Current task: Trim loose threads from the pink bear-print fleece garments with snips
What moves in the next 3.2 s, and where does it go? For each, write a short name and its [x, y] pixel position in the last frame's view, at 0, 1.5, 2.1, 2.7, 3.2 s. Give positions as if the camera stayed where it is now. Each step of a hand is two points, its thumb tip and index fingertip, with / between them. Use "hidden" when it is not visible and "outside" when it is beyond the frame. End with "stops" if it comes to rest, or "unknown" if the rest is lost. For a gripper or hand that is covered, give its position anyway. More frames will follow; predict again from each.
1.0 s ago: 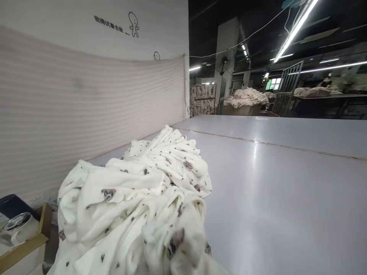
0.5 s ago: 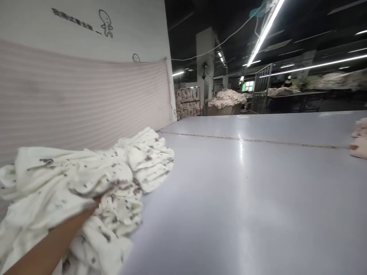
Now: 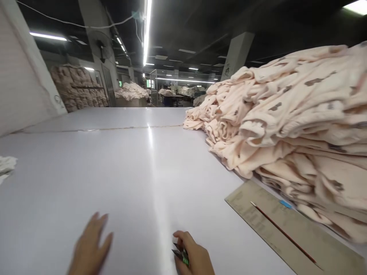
red pencil: [284, 234] [322, 234] [310, 233] [310, 234] [315, 228]
left hand: [104, 231]/[103, 217] [258, 232]/[251, 215] [255, 236]/[251, 213] stops

